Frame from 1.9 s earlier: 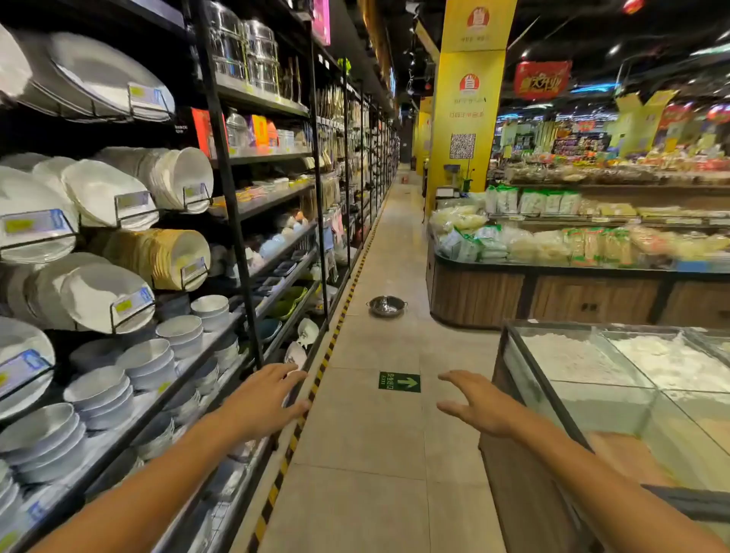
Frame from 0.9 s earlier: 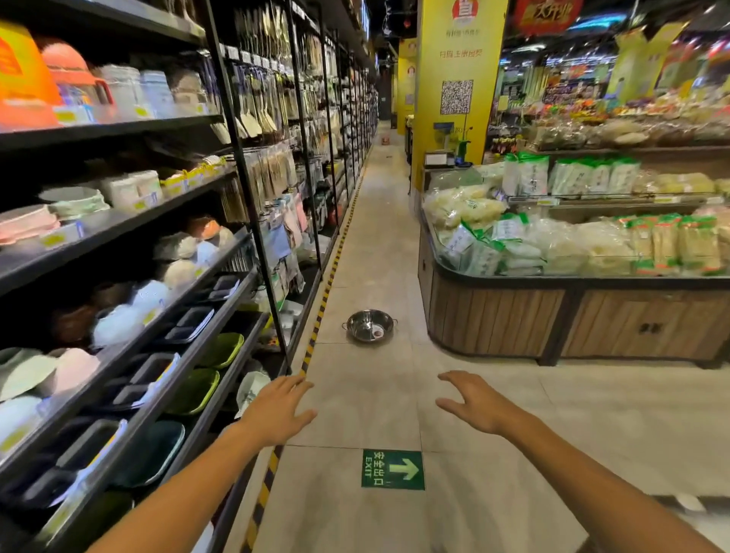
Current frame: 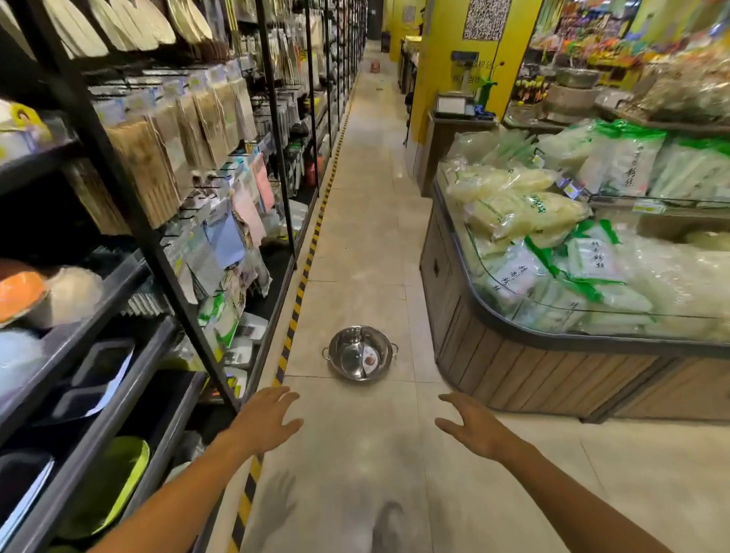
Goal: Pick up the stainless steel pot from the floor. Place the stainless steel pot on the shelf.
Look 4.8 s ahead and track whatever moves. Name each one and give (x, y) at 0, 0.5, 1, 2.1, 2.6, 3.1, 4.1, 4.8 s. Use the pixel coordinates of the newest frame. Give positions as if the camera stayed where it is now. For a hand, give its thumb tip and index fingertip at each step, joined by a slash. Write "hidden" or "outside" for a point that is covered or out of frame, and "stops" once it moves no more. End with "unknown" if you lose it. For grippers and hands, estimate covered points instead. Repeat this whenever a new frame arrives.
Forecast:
divided stainless steel pot: (359, 353) (359, 353) (359, 353) (360, 342) (352, 249) (353, 209) (299, 299) outside
left hand: (303, 417)/(298, 393) (316, 315)/(308, 310) (328, 310)/(320, 317) (339, 348)/(323, 339) (323, 254)/(303, 244) (318, 218)/(296, 198) (318, 333)/(276, 363) outside
right hand: (440, 415)/(441, 396) (399, 301)/(409, 305) (396, 310)/(402, 308) (385, 344)/(395, 336) (384, 251)/(394, 241) (386, 208)/(400, 196) (309, 261)/(287, 245) (360, 538)/(286, 545)

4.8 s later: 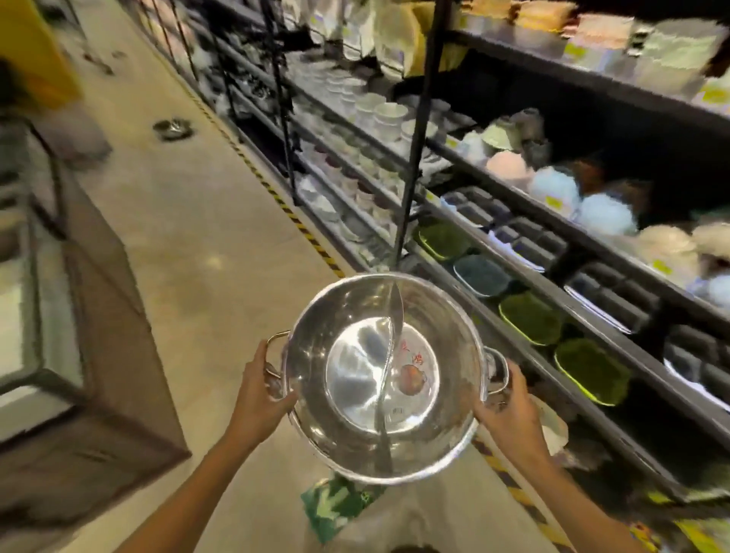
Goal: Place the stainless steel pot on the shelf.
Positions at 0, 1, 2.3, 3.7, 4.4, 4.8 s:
divided stainless steel pot: (384, 377) (196, 173) (161, 73) (195, 95) (235, 139) (256, 139)
left hand: (311, 387)/(275, 338) (160, 203)/(114, 188) (136, 89)/(114, 80) (177, 99)/(173, 93) (220, 135)/(217, 130) (237, 129)/(236, 127)
right hand: (462, 397)/(498, 356) (249, 176)/(260, 158) (196, 83)/(205, 76) (213, 99)/(228, 102) (254, 144)/(264, 142) (271, 139)/(278, 140)

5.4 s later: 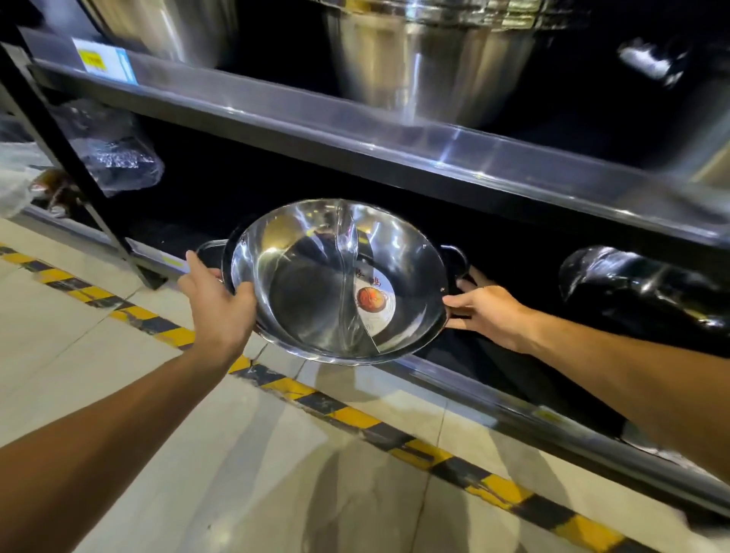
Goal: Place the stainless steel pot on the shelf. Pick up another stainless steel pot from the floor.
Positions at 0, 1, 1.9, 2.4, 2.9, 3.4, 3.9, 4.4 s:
divided stainless steel pot: (339, 282) (409, 279) (420, 271) (414, 266) (382, 233) stops
left hand: (245, 284)/(193, 255) (347, 313)/(295, 269) (371, 351)/(365, 297) (358, 337)/(349, 285) unknown
right hand: (444, 303)/(466, 265) (487, 309)/(498, 278) (472, 353)/(479, 308) (457, 335)/(447, 284) outside/(66, 334) unknown

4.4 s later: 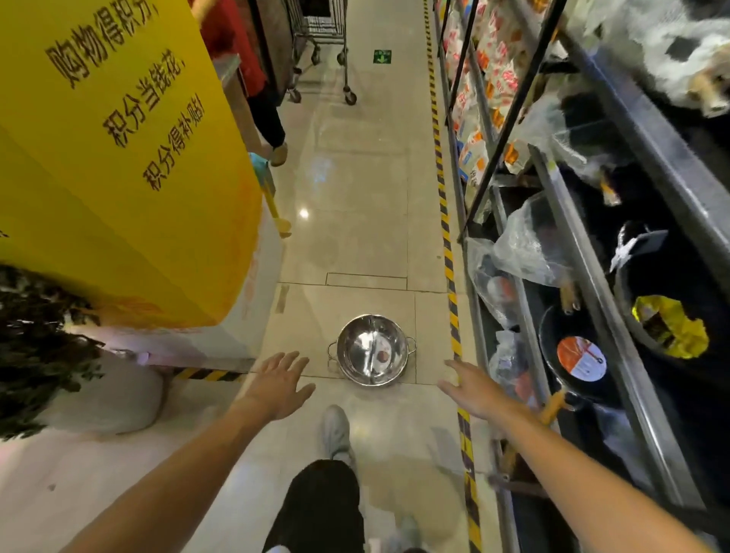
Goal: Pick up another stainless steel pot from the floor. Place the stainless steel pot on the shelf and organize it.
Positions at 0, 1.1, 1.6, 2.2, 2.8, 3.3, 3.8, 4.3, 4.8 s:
divided stainless steel pot: (372, 350) (372, 343) (368, 336) (350, 243) (372, 352) outside outside outside outside
left hand: (314, 382)/(305, 355) (349, 358)/(331, 343) (340, 350)/(324, 333) (300, 256)/(280, 216) (304, 342)/(281, 284) (353, 498)/(378, 428) outside outside outside/(445, 535)
right hand: (439, 382)/(446, 360) (400, 355)/(415, 339) (399, 343)/(413, 328) (403, 265)/(434, 240) (439, 403)/(498, 369) outside outside outside outside

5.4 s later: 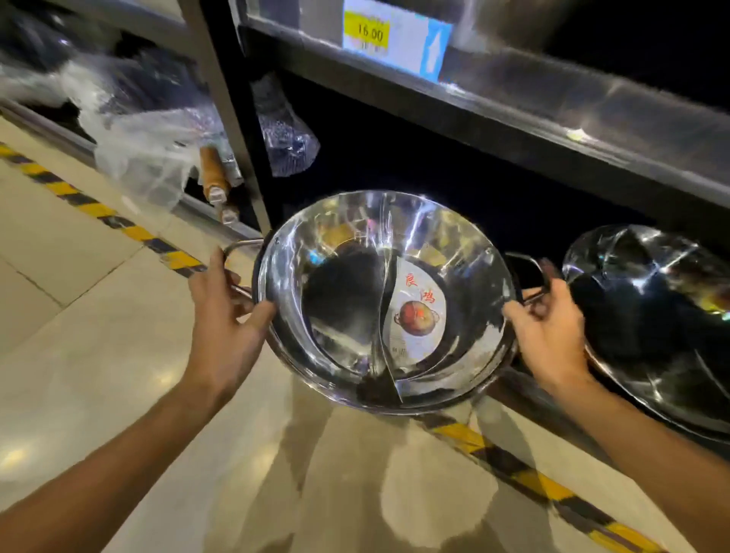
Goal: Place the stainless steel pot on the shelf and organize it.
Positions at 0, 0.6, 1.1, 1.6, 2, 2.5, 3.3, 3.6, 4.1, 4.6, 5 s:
divided stainless steel pot: (662, 325) (662, 325) (662, 325) (662, 325) (662, 325) (662, 325) (662, 325) (662, 325) (662, 325) (689, 340) (691, 325)
divided stainless steel pot: (386, 301) (394, 265) (418, 249) (418, 227) (418, 235) (412, 212) (409, 195) (416, 196) (417, 206) (423, 209) (423, 209)
left hand: (272, 296)/(232, 242) (309, 295)/(277, 253) (349, 264)/(283, 204) (349, 245)/(309, 209) (355, 274)/(337, 238) (348, 270)/(346, 227) (373, 269)/(366, 221) (420, 295)/(419, 251) (423, 308)/(424, 255) (556, 393)/(599, 346) (539, 377)/(602, 332)
right hand: (507, 302)/(544, 261) (487, 290)/(519, 267) (492, 290)/(494, 280) (480, 268)/(488, 253) (473, 306)/(494, 277) (444, 302)/(463, 259) (429, 290)/(438, 242) (528, 352)/(543, 298) (580, 413)/(621, 354) (656, 427)/(692, 377) (670, 426)/(699, 383)

